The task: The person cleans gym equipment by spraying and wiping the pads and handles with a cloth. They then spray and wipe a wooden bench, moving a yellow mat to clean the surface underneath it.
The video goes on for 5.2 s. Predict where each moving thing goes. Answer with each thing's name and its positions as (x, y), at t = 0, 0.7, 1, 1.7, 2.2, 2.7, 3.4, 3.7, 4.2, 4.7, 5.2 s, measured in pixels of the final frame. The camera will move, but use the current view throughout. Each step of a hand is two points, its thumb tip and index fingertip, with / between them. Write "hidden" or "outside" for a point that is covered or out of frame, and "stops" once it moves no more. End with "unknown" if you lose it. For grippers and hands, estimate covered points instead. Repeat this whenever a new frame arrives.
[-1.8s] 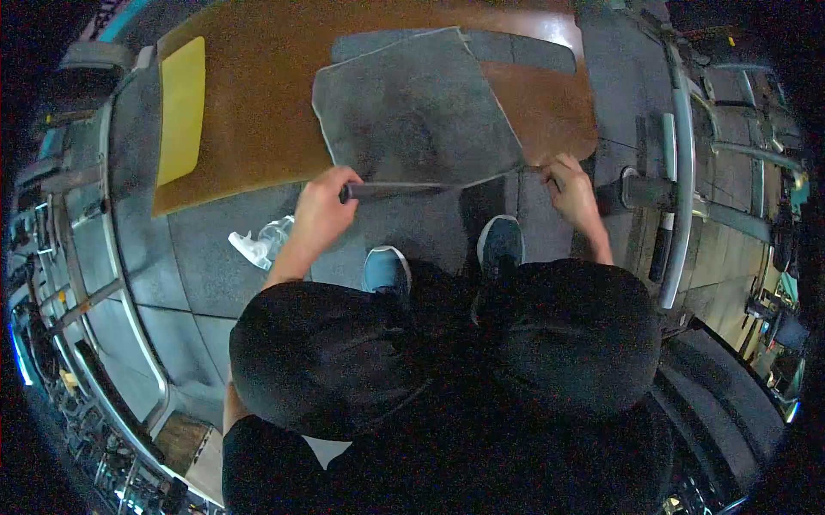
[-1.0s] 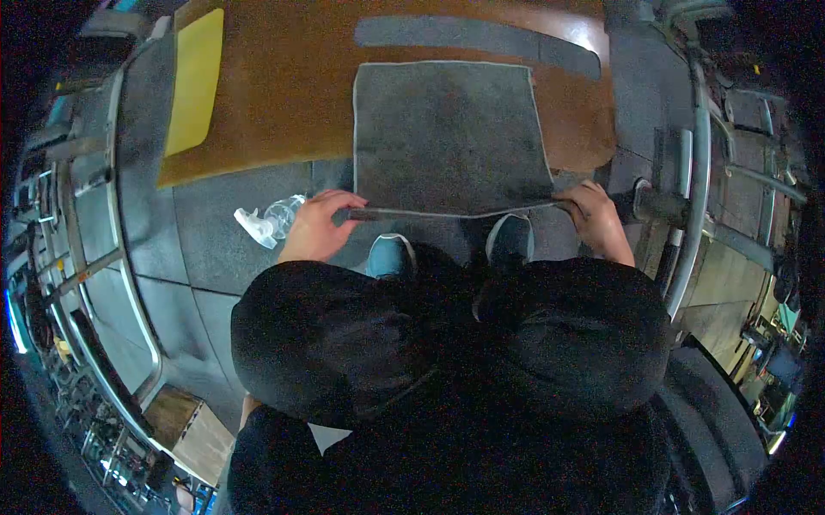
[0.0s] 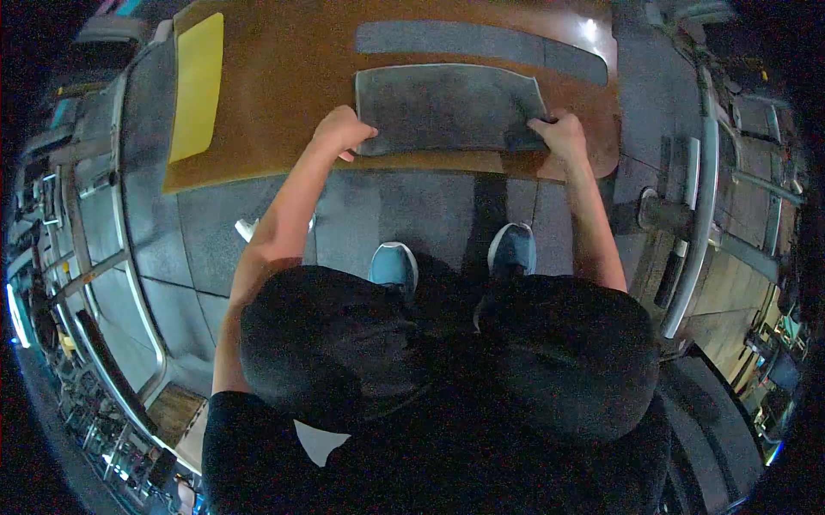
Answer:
grey cleaning cloth: (449, 109) (389, 105) (397, 110) (563, 166) (647, 211) (641, 171) (567, 128) (554, 129) (457, 84) (351, 75) (590, 105)
clear spray bottle: (250, 229) (250, 229) (250, 229) (411, 214) (475, 213) (362, 205) (232, 222) stops
left hand: (379, 132)/(357, 132) (372, 213)/(358, 195) (303, 247)/(247, 235) (459, 183)/(436, 164) (532, 200)/(505, 186) (392, 190)/(374, 190) (224, 209)/(216, 202) (281, 237)/(276, 235) (320, 168)/(294, 151) (327, 175)/(298, 150) (327, 174)/(298, 150)
right hand: (530, 123)/(543, 125) (375, 143)/(374, 90) (387, 169)/(377, 107) (567, 208)/(573, 179) (643, 237)/(654, 226) (644, 195)/(650, 185) (547, 140)/(563, 107) (540, 144)/(553, 111) (445, 120)/(435, 78) (337, 113)/(322, 82) (568, 105)/(586, 83)

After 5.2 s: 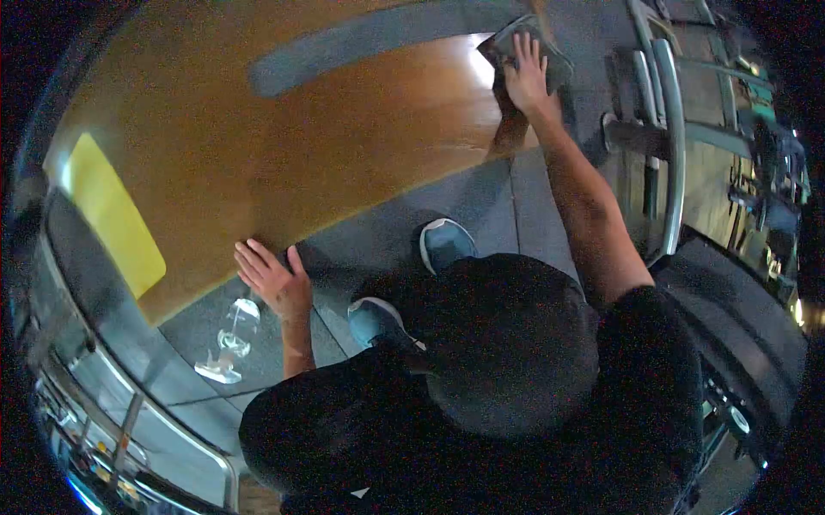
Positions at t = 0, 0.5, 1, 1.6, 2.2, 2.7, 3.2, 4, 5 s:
grey cleaning cloth: (526, 55) (244, 210) (543, 105) (251, 199) (526, 82) (263, 185) (523, 37) (528, 117) (537, 127)
clear spray bottle: (232, 340) (232, 340) (232, 340) (232, 340) (232, 340) (232, 340) (232, 340) (232, 340) (472, 143)
left hand: (291, 246)/(250, 238) (292, 260)/(253, 256) (294, 254)/(249, 247) (291, 268)/(257, 251) (289, 260)/(248, 247) (285, 265)/(249, 248) (286, 263)/(250, 246) (248, 351)/(228, 354) (530, 110)/(505, 100)
right hand: (502, 63)/(515, 34) (267, 249)/(229, 233) (529, 130)/(542, 97) (272, 241)/(231, 225) (503, 83)/(521, 56) (286, 223)/(245, 205) (501, 53)/(509, 22) (510, 146)/(518, 109) (508, 156)/(529, 119)

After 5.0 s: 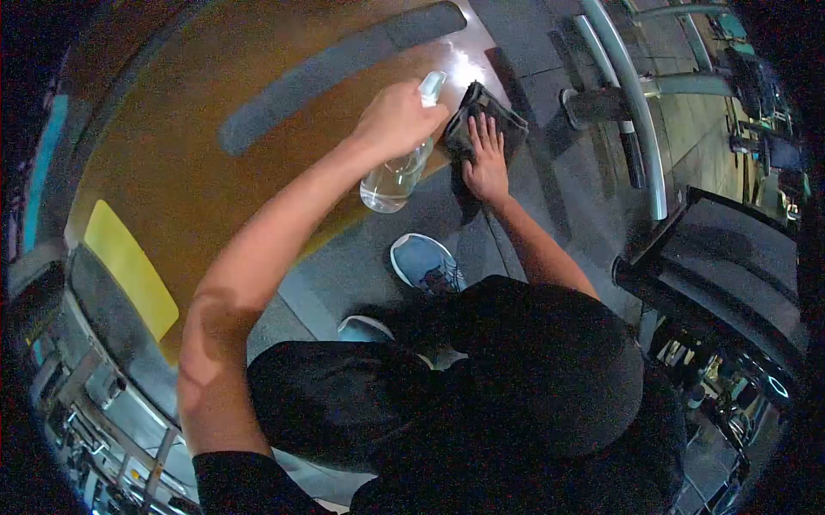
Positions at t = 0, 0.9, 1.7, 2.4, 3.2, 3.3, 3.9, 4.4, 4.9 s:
grey cleaning cloth: (485, 124) (298, 175) (467, 40) (503, 84) (248, 219) (267, 164) (417, 64) (299, 146) (474, 56)
clear spray bottle: (401, 157) (261, 329) (272, 334) stops
left hand: (441, 110)/(421, 107) (258, 322)/(246, 308) (274, 323)/(253, 310) (251, 333)/(247, 313) (273, 326)/(257, 312) stops
right hand: (465, 160)/(473, 118) (304, 224)/(275, 196) (446, 55)/(453, 26) (487, 105)/(490, 70) (267, 258)/(232, 239) (286, 196)/(254, 175) (405, 81)/(404, 47) (320, 178)/(286, 149) (450, 57)/(484, 37)

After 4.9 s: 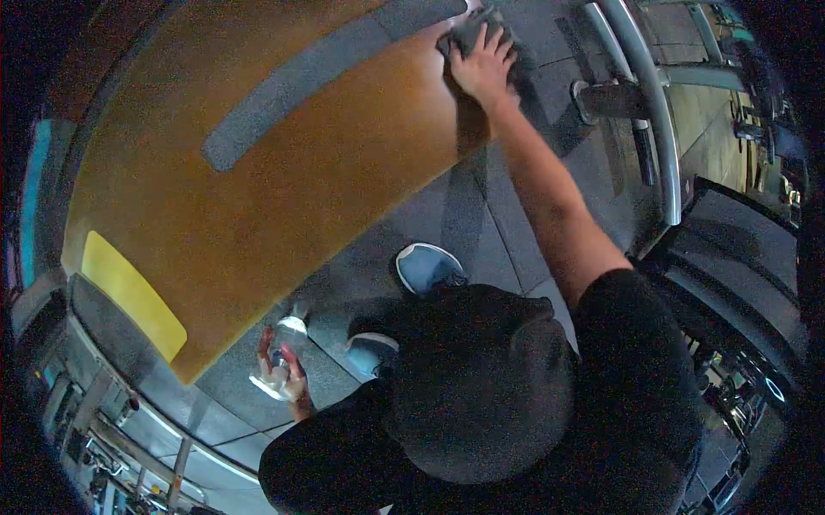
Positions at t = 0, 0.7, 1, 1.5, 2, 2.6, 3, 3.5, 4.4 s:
grey cleaning cloth: (478, 46) (478, 119) (476, 112) (480, 124) (496, 44) (490, 73) (478, 96) (460, 44) (385, 109)
left hand: (281, 345)/(266, 334) (363, 353)/(350, 337) (367, 275)/(341, 241) (369, 275)/(344, 242) unknown
right hand: (452, 48)/(489, 25) (450, 151)/(479, 109) (449, 133)/(474, 91) (455, 149)/(479, 102) (472, 48)/(499, 21) (473, 85)/(494, 50) (456, 125)/(467, 78) (432, 59)/(449, 23) (369, 143)/(361, 98)

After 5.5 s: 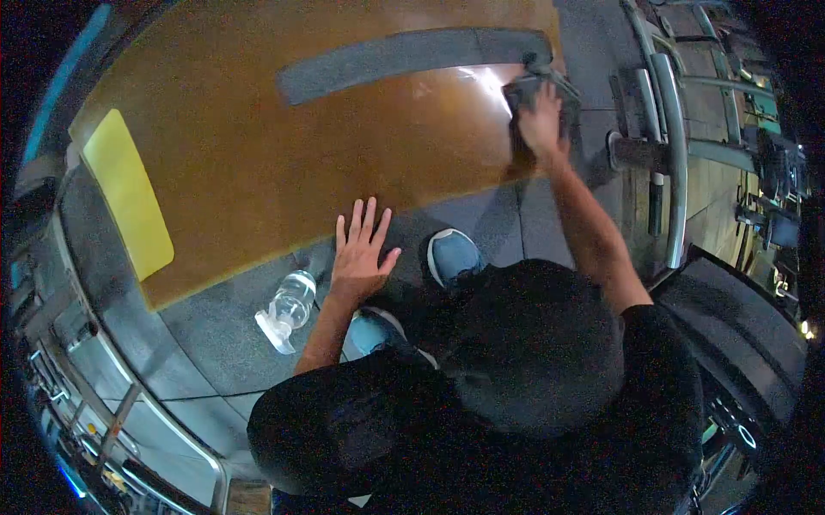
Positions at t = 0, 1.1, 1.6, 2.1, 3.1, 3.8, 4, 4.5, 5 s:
grey cleaning cloth: (540, 98) (392, 138) (570, 130) (397, 166) (480, 134) (331, 141) (365, 108) (545, 84) (494, 91)
left hand: (396, 248)/(388, 209) (397, 253)/(388, 213) (396, 248)/(389, 209) (393, 252)/(382, 213) (382, 257)/(350, 222) (381, 258)/(352, 223) (380, 260)/(353, 224) (368, 320)/(349, 290) (302, 306)/(260, 277)
right hand: (521, 106)/(534, 82) (404, 172)/(382, 137) (547, 149)/(563, 125) (419, 206)/(386, 176) (481, 171)/(468, 134) (349, 177)/(321, 154) (390, 149)/(363, 118) (539, 99)/(548, 75) (488, 118)/(487, 86)

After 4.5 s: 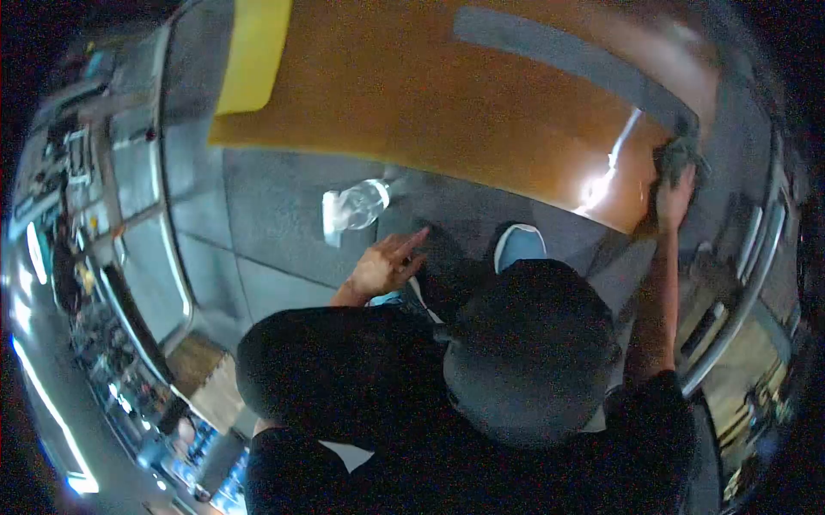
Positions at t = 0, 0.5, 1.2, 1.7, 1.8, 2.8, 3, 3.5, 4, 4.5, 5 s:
grey cleaning cloth: (679, 165) (638, 141) (553, 138) (546, 149) (542, 149) (520, 142) (516, 131) (268, 112) (305, 95) (495, 102) (228, 87)
clear spray bottle: (356, 209) (355, 207) (302, 217) (277, 205) (261, 206) (185, 195) stops
left hand: (418, 262)/(419, 226) (370, 214)/(348, 166) (320, 206)/(318, 190) (295, 190)/(293, 178) (276, 189)/(272, 180) (237, 202)/(237, 197) (232, 178)/(236, 171) (229, 148)/(235, 143) stops
right hand: (668, 174)/(686, 159) (620, 159)/(635, 133) (531, 159)/(543, 130) (522, 160)/(538, 133) (524, 162)/(541, 135) (502, 157)/(514, 126) (494, 141)/(514, 107) (266, 146)/(252, 123) (299, 125)/(290, 98) (471, 115)/(486, 79) (223, 113)/(214, 93)

